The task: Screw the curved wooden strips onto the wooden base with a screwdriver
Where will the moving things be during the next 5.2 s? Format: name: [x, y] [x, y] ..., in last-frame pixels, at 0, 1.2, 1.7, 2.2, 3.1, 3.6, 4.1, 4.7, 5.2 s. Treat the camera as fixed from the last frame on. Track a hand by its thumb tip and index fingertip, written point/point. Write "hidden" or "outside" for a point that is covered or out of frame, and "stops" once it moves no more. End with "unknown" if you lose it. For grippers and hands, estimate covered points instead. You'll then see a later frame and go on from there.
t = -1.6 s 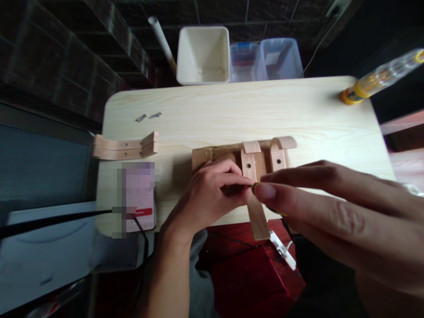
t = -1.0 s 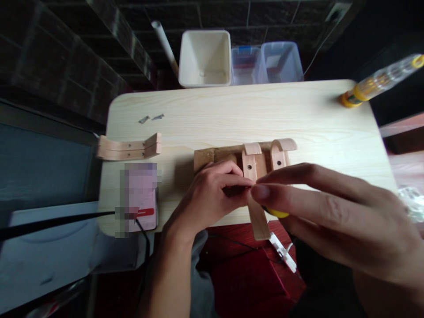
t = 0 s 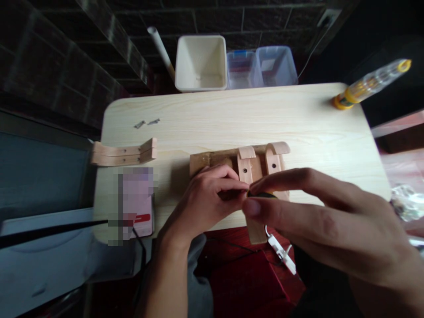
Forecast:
yellow and black screwdriver: [264, 197] [268, 213] [268, 216] [263, 215] [264, 206] [262, 214] [264, 203] [270, 207] [255, 195]
left hand: [246, 192]/[246, 202] [246, 191]/[246, 202] [244, 191]/[243, 203] [242, 188]/[245, 198] [244, 191]/[249, 195] [242, 190]/[248, 197] [242, 190]/[248, 195] [243, 191]/[252, 194] [244, 191]/[250, 197]
right hand: [274, 223]/[240, 212] [278, 219]/[242, 202] [276, 229]/[242, 209] [271, 227]/[240, 212] [280, 219]/[249, 186] [273, 236]/[244, 198] [271, 220]/[240, 192] [281, 226]/[257, 207] [286, 243]/[254, 197]

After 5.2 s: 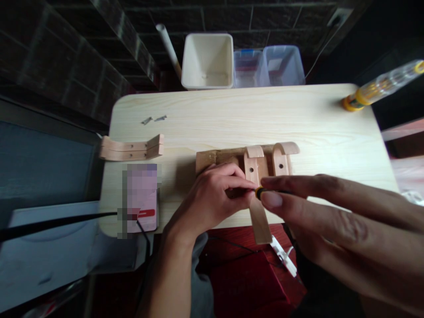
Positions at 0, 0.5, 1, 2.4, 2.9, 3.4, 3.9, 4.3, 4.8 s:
yellow and black screwdriver: [268, 194] [271, 197] [270, 204] hidden [279, 209] [278, 208] [275, 199] [275, 199] [282, 217]
right hand: [299, 244]/[270, 196] [307, 245]/[264, 205] [302, 240]/[263, 202] unknown

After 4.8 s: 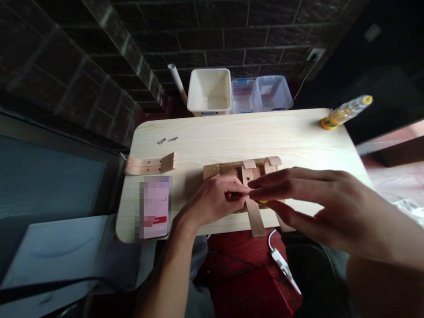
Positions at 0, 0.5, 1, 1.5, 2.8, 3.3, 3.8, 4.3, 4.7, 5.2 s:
left hand: [246, 198]/[252, 198] [248, 196]/[251, 199] [249, 197]/[252, 200] [250, 196]/[252, 201] [249, 196]/[252, 202] [249, 195]/[253, 201] [249, 195]/[253, 200] [248, 195]/[252, 201] [248, 194]/[245, 207] [249, 193]/[246, 206]
right hand: [276, 211]/[252, 203] [270, 211]/[252, 203] [280, 215]/[258, 206] [278, 218]/[259, 210] [267, 219]/[256, 208] [271, 220]/[257, 209] [271, 218]/[260, 212] [271, 220]/[256, 211] [274, 221]/[258, 215] [270, 223]/[254, 212]

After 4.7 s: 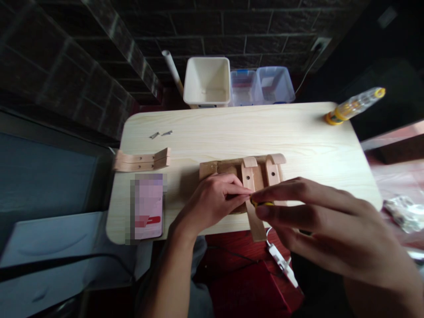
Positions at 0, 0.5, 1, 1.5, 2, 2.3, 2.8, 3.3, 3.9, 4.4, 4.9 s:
yellow and black screwdriver: [262, 205] [262, 206] [263, 206] [264, 205] [264, 206] [262, 201] stops
left hand: [248, 195]/[244, 209] [249, 194]/[245, 208] [249, 195]/[251, 204] [249, 195]/[253, 201] stops
right hand: [279, 231]/[262, 225] [274, 232]/[257, 222] [277, 228]/[263, 216] [282, 224]/[267, 220] [280, 224]/[266, 213] [285, 220]/[264, 215] [281, 216]/[266, 213] [281, 217]/[272, 214] [280, 221]/[275, 217] [279, 222]/[272, 218] [281, 223]/[271, 216]

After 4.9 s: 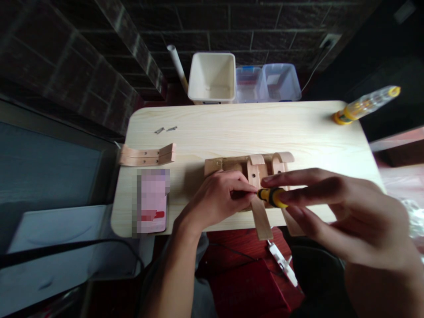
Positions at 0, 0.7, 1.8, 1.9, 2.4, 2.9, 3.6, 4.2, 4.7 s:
right hand: [290, 222]/[283, 214] [289, 222]/[284, 216] [290, 223]/[289, 218] [290, 226]/[288, 221] [291, 225]/[288, 223] [288, 224]/[281, 220] [289, 226]/[290, 222] stops

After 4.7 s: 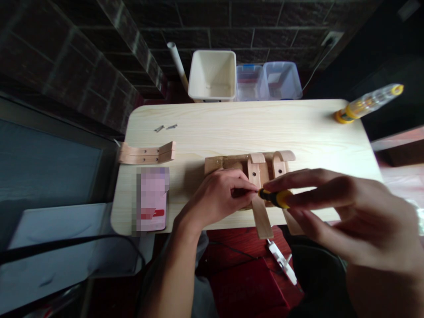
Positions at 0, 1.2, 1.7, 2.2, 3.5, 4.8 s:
yellow and black screwdriver: [276, 197] [275, 198] [276, 199] [276, 199] [279, 195] [276, 208]
right hand: [294, 226]/[290, 218] [293, 225]/[288, 223] [294, 222]/[288, 224] [296, 222]/[289, 225] [298, 217]/[289, 221] [299, 238]/[289, 240]

